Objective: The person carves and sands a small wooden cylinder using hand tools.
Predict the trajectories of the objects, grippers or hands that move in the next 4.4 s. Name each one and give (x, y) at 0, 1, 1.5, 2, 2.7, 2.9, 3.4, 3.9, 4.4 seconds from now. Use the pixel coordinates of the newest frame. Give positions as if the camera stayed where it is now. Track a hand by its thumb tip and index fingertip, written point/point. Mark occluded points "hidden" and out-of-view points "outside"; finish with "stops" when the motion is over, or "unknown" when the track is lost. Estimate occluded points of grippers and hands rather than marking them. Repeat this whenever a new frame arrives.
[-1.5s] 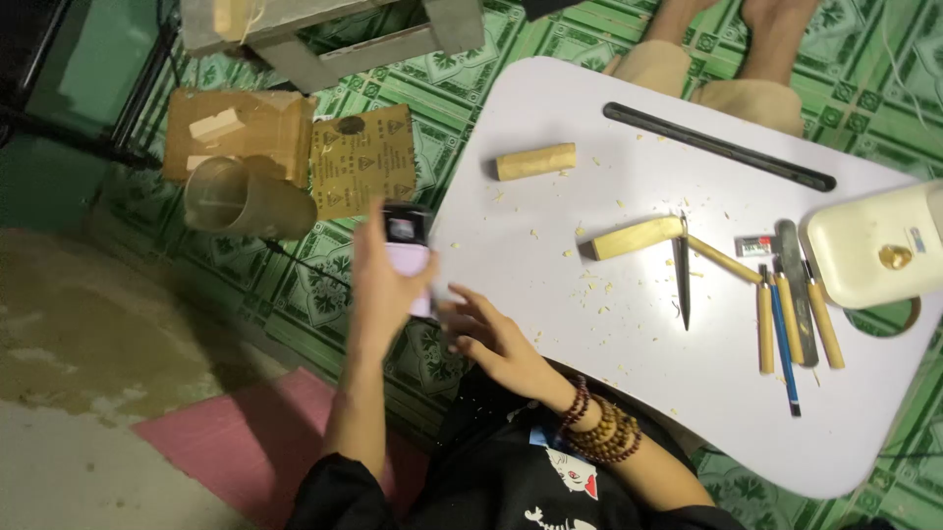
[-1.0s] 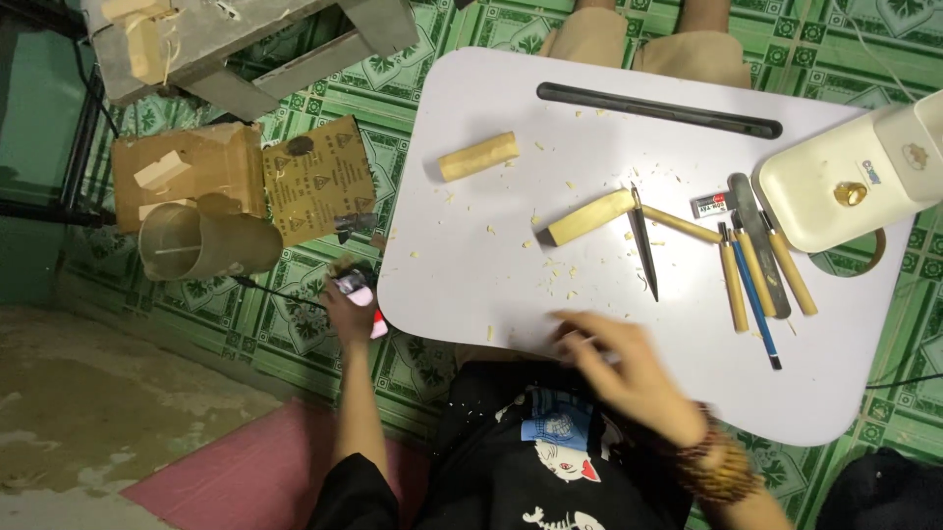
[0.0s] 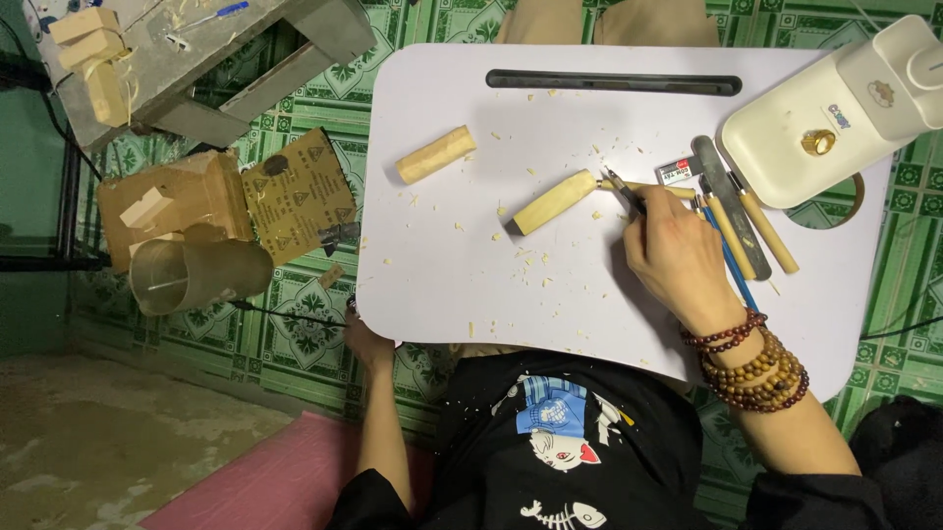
black-handled carving knife: (629, 199) (640, 197) (646, 201) (690, 179) (744, 171) (729, 183) (713, 171) (734, 165) (720, 161)
pale partly carved wooden block: (554, 202) (554, 202) (561, 201) (592, 129) (630, 115) (637, 143) (630, 137) (634, 107) (659, 105)
left hand: (388, 329)/(354, 313) (274, 312)/(279, 307) (584, 233)/(562, 162) (586, 141)/(592, 92) (654, 167)/(688, 12) (719, 188)/(702, 23) (692, 177)/(641, 120) (692, 168)/(667, 58) (719, 153)/(690, 31)
right hand: (642, 227)/(641, 201) (641, 212)/(642, 201) (639, 207)/(646, 198) (681, 180)/(665, 168) (740, 148)/(726, 109) (733, 166)/(713, 116) (730, 157)/(716, 127) (736, 134)/(720, 123) (745, 139)/(711, 131)

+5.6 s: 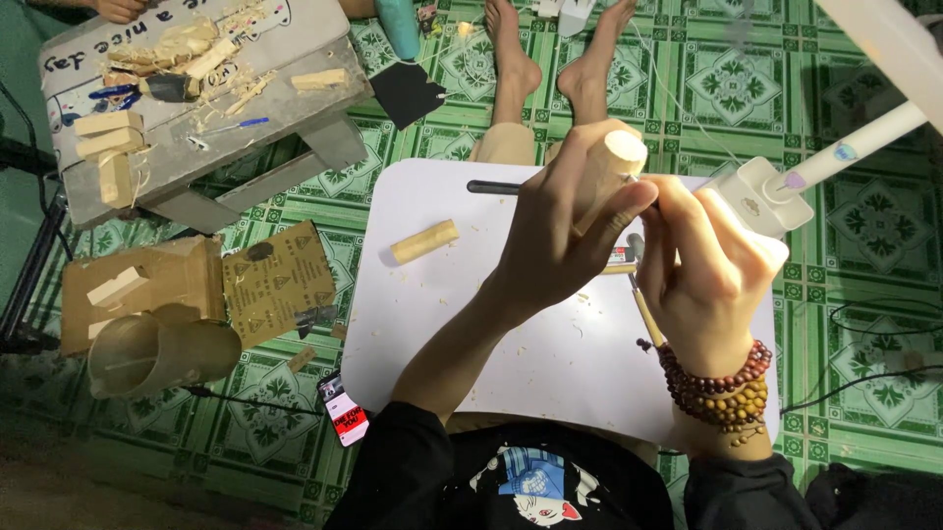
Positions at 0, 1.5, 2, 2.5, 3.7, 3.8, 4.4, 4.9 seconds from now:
black-handled carving knife: (648, 191) (709, 208) (682, 212) (696, 217) (649, 214) (649, 214) (643, 208) (642, 194)
pale partly carved wooden block: (607, 174) (619, 193) (637, 225) (642, 223) (591, 197) (592, 197) (587, 196) (596, 183)
left hand: (643, 190)/(624, 136) (611, 205)/(641, 140) (654, 287)/(643, 208) (634, 283)/(630, 220) (600, 204)/(626, 144) (620, 209)/(631, 131) (629, 201)/(612, 170) (641, 205)/(621, 147)
right hand: (661, 195)/(644, 186) (690, 203)/(673, 192) (621, 221)/(621, 178) (643, 224)/(656, 185) (639, 213)/(635, 191) (640, 216)/(634, 192) (641, 215)/(627, 192) (647, 198)/(631, 190)

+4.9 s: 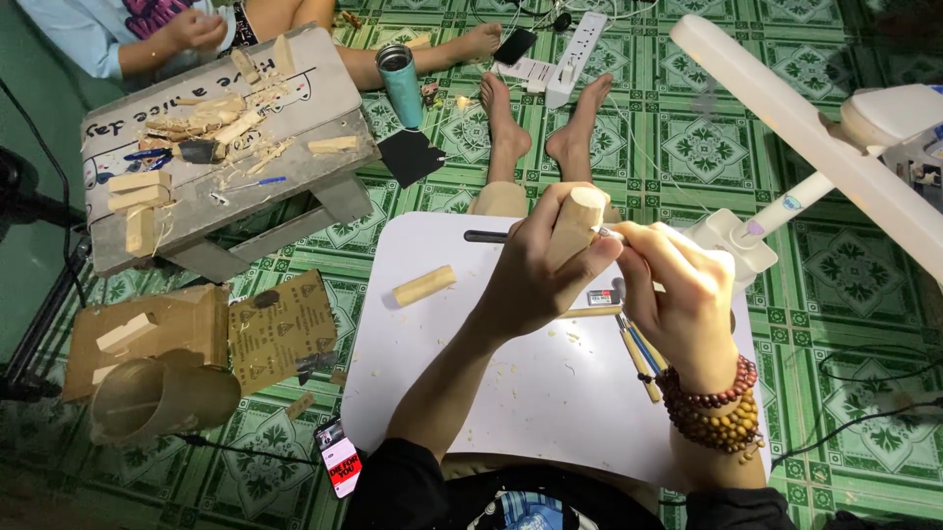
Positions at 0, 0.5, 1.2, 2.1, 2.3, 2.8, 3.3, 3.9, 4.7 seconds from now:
black-handled carving knife: (614, 237) (617, 245) (625, 204) (615, 243) (611, 241) (611, 237) stops
left hand: (613, 245)/(594, 198) (618, 245)/(596, 199) (609, 227)/(595, 183) (608, 237)/(591, 185) (601, 238)/(585, 195) (604, 234)/(584, 192) (601, 225)/(581, 199) (602, 236)/(587, 181) (606, 236)/(586, 196)
right hand: (618, 240)/(605, 234) (617, 246)/(611, 245) (631, 207)/(623, 202) (613, 246)/(604, 237) (609, 245)/(603, 235) (609, 238)/(600, 233) (620, 231)/(609, 232) (628, 235)/(614, 236) (609, 237)/(604, 224)

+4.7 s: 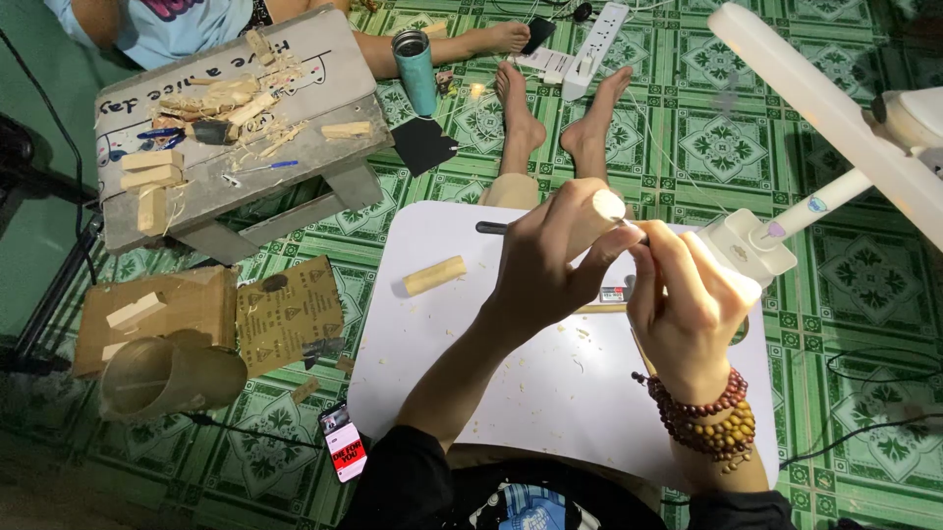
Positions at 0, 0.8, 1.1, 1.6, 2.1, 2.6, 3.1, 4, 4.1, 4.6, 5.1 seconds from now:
black-handled carving knife: (637, 233) (651, 229) (642, 233) (635, 241) (633, 239) (628, 245) (647, 224) (654, 216) (676, 205) (695, 202) (597, 329)
pale partly carved wooden block: (592, 224) (588, 229) (601, 229) (600, 228) (595, 227) (597, 231) (604, 233) (601, 223) (596, 216) (526, 293) (487, 319)
left hand: (632, 235)/(612, 193) (582, 191)/(620, 179) (590, 202)/(627, 189) (635, 245)/(622, 192) (628, 240)/(611, 203) (643, 256)/(621, 199) (648, 249)/(621, 206) (640, 236)/(624, 190) (615, 216)/(620, 193) (537, 277)/(564, 253) (499, 279)/(528, 318)
right hand: (634, 236)/(628, 223) (665, 236)/(652, 233) (656, 234)/(641, 221) (654, 247)/(636, 234) (643, 250)/(634, 228) (638, 250)/(623, 243) (658, 231)/(644, 224) (659, 223)/(648, 216) (688, 215)/(674, 201) (697, 213)/(687, 178) (593, 337)/(592, 314)

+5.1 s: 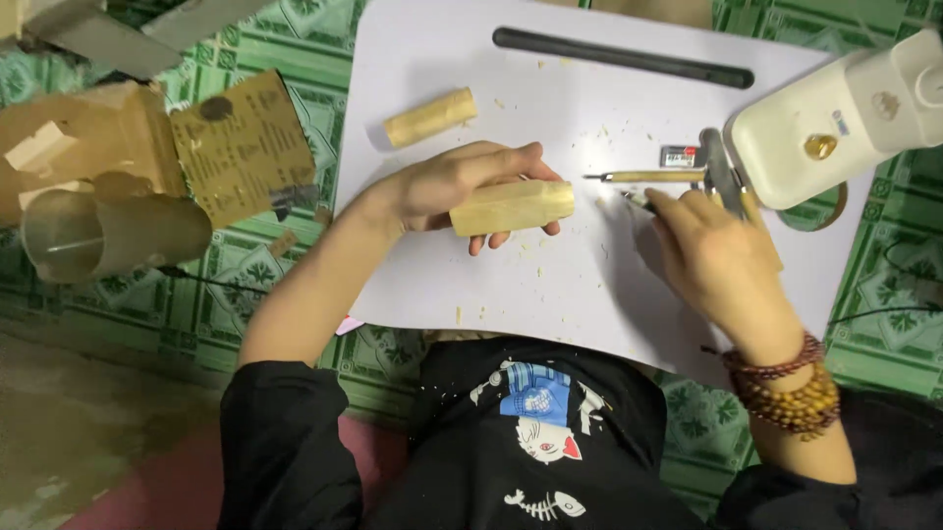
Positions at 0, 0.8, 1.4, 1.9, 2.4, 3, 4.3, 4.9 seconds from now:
black-handled carving knife: (648, 206) (638, 244) stops
pale partly carved wooden block: (511, 208) (596, 275) (755, 299) (779, 280) (769, 279) (698, 269) (606, 262) (601, 252)
dark grey sandpaper strip: hidden hidden hidden hidden (277, 243) (262, 196) (561, 240) (556, 233)
left hand: (539, 151)/(567, 202) (605, 277)/(628, 227) (522, 199)/(529, 175) (211, 205)/(212, 191) (284, 264)/(267, 234) (289, 205)/(300, 190) (542, 278)/(563, 247) (532, 274)/(565, 248)
right hand: (647, 225)/(651, 192) (600, 305)/(590, 261) (750, 301)/(745, 277) (770, 282)/(788, 262) (754, 267)/(777, 251) (700, 260)/(684, 259) (617, 275)/(593, 250) (604, 268)/(583, 233)

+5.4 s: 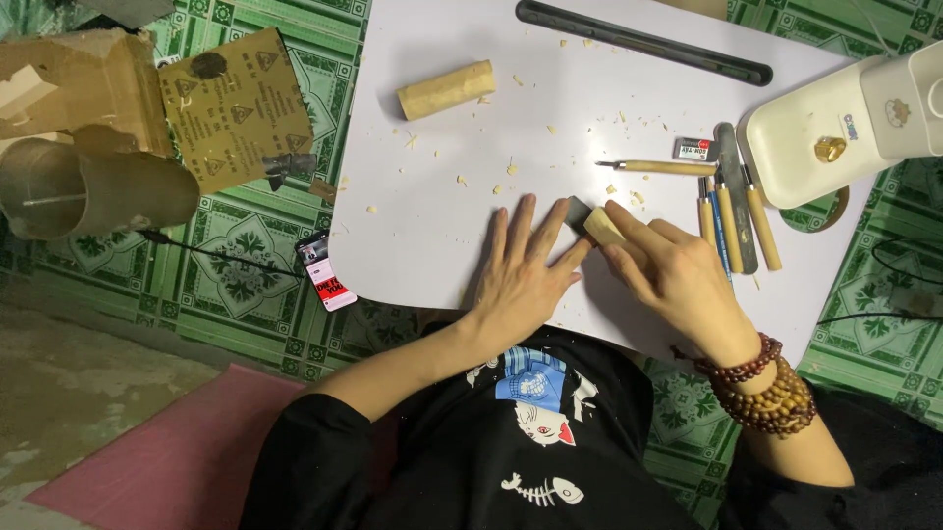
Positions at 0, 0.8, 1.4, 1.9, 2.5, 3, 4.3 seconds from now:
left hand: (580, 271)/(587, 238) (577, 278)/(581, 249) (577, 282)/(585, 242) (577, 286)/(578, 249) (578, 291)/(590, 246) (580, 297)/(590, 253) (558, 224)/(578, 196)
right hand: (611, 250)/(603, 210) (603, 242)/(586, 207) (602, 238)/(594, 209) (608, 245)/(588, 212) (629, 243)/(600, 196) (628, 261)/(638, 253) (618, 245)/(609, 194)

